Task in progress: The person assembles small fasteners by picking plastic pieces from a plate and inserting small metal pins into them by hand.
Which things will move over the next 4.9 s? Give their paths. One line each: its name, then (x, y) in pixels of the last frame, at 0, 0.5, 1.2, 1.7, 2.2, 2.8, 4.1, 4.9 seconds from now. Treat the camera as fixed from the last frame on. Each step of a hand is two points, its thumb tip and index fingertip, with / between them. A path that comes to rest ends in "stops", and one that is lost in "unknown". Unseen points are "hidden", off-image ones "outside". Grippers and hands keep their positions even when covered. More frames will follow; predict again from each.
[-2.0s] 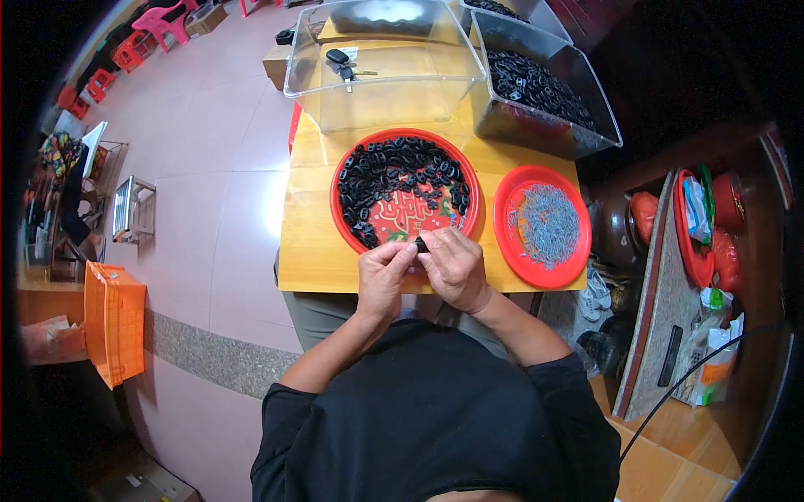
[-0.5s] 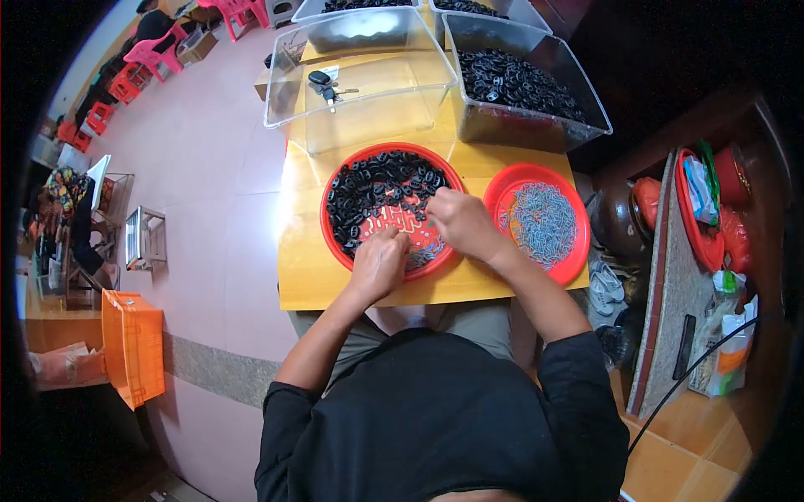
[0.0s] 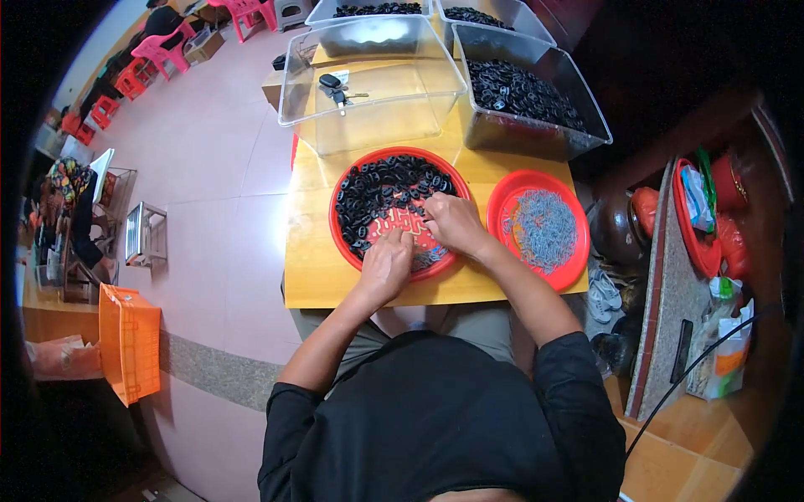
small black plastic insert: hidden (437, 227) (433, 237) (427, 238) (428, 238) (430, 237) (427, 239) (432, 234)
left hand: (408, 248)/(402, 245) (411, 254)/(407, 249) (416, 249)/(410, 245) (415, 247)/(414, 239) (419, 250)/(415, 243) (419, 252)/(416, 247) (428, 252)/(422, 253) (424, 241)/(421, 252)
right hand: (427, 220)/(435, 216) (441, 231)/(449, 226) (439, 240)/(444, 236) (429, 242)/(432, 241) (430, 241)/(433, 241) (433, 241)/(436, 241) stops

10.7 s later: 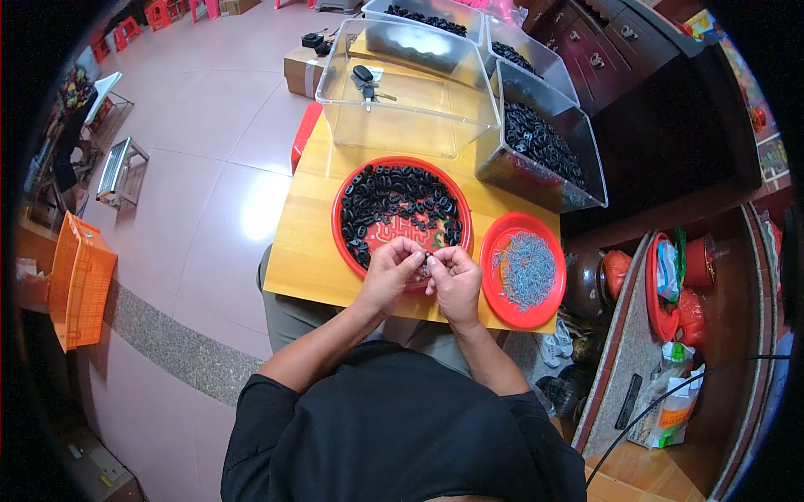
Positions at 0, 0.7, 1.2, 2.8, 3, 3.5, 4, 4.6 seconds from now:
small black plastic insert: (428, 256) (427, 254) (428, 257) (460, 262) (457, 262) (446, 261) (434, 264) (431, 266)
black oval plastic shell: hidden hidden hidden hidden (415, 220) (418, 249) (419, 258) (422, 260)
small metal pin: (425, 257) (425, 257) (425, 259) hidden hidden (442, 264) (429, 268) hidden
left hand: (422, 251)/(422, 253) (419, 250)/(421, 258) (421, 255)/(422, 261) (414, 215)/(406, 204) (414, 224)/(411, 215) (413, 252)/(416, 250) (413, 262)/(416, 265) (416, 265)/(417, 267)
right hand: (431, 257)/(433, 258) (433, 257)/(432, 258) (429, 260)/(429, 262) (459, 265)/(458, 269) (458, 264)/(458, 268) (448, 264)/(448, 266) (436, 266)/(437, 270) (435, 265)/(438, 273)

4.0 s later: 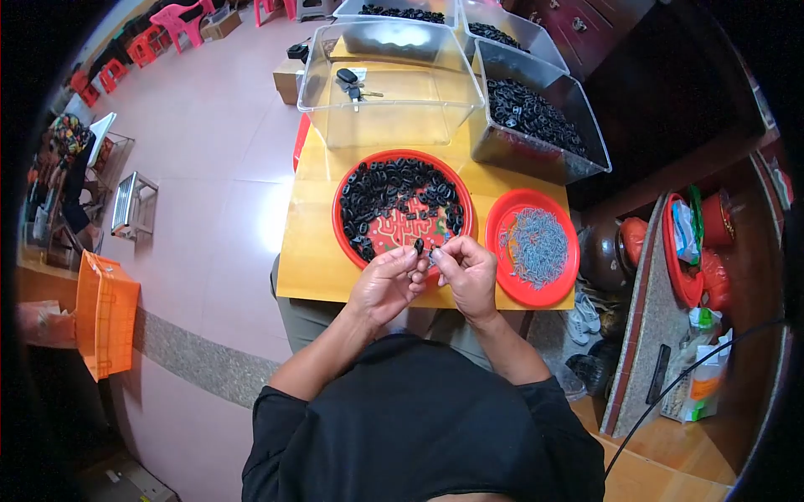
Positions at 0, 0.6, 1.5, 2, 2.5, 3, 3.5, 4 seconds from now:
small black plastic insert: (435, 251) (432, 253) (430, 275) (438, 269) hidden hidden hidden hidden
black oval plastic shell: (418, 246) (422, 248) (427, 275) (436, 269) hidden hidden hidden hidden
left hand: (412, 251)/(416, 254) (417, 253)/(419, 255) (423, 275)/(419, 278) (429, 276)/(427, 278) (402, 228)/(397, 224) (407, 222)/(403, 215) (406, 231)/(402, 224) (412, 237)/(407, 235)
right hand: (437, 252)/(439, 256) (436, 251)/(440, 259) (428, 287)/(423, 265) (440, 274)/(438, 260) (555, 121)/(562, 109) (450, 222)/(452, 218) (447, 229)/(450, 232) (432, 238)/(434, 232)

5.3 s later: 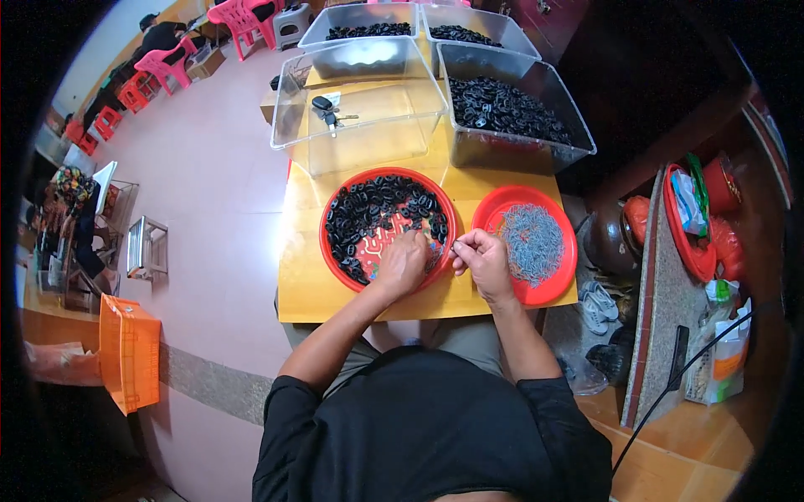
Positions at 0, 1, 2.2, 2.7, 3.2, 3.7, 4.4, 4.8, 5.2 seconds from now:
small black plastic insert: (454, 245) (412, 263) (412, 266) (410, 266) (413, 269) (412, 272) (435, 258) (441, 259) (430, 254)
small metal pin: hidden (408, 264) (409, 268) (409, 269) (409, 270) (408, 274) (432, 260) (438, 261) (427, 257)
left hand: (422, 252)/(418, 249) (403, 262)/(402, 252) (405, 267)/(404, 271) (407, 268)/(410, 272) (400, 264)/(404, 273) (401, 268)/(404, 277) (370, 227)/(364, 228) (369, 219)/(364, 218) (389, 247)/(392, 240)
right hand: (458, 243)/(456, 247) (414, 265)/(417, 273) (415, 267)/(419, 275) (415, 267)/(419, 276) (416, 269)/(418, 279) (411, 274)/(412, 278) (438, 258)/(437, 261) (445, 259)/(444, 263) (432, 258)/(433, 262)

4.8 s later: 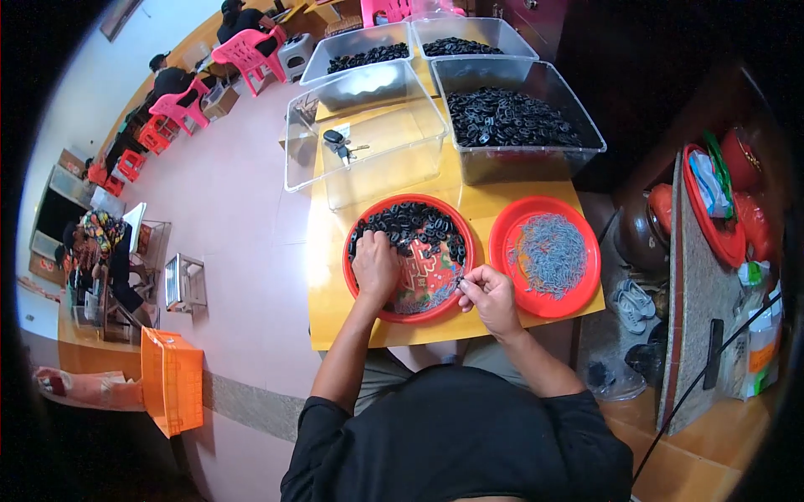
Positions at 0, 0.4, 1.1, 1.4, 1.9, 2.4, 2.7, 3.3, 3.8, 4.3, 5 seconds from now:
small black plastic insert: (460, 281) (447, 278) (436, 287) (434, 290) (433, 312) (436, 321) (475, 219) hidden hidden hidden hidden
black oval plastic shell: hidden (412, 272) (421, 288) (425, 290) (431, 312) (433, 321) (474, 219) hidden hidden hidden hidden
left hand: (390, 247)/(384, 247) (407, 275)/(410, 268) (417, 293)/(417, 285) (422, 296)/(424, 295) (424, 314)/(420, 319) (431, 324)/(430, 327) (422, 309)/(416, 311) (403, 252)/(401, 248) (396, 266)/(393, 261) (400, 282)/(395, 280) (447, 281)/(443, 277)
right hand: (464, 281)/(463, 284) (449, 281)/(450, 285) (437, 291)/(441, 295) (436, 293)/(441, 298) (437, 319)/(423, 301) (438, 325)/(428, 314) (479, 226)/(472, 212) (492, 177)/(491, 162) (423, 242)/(424, 242) (419, 237)/(424, 236) (480, 259)/(480, 261)

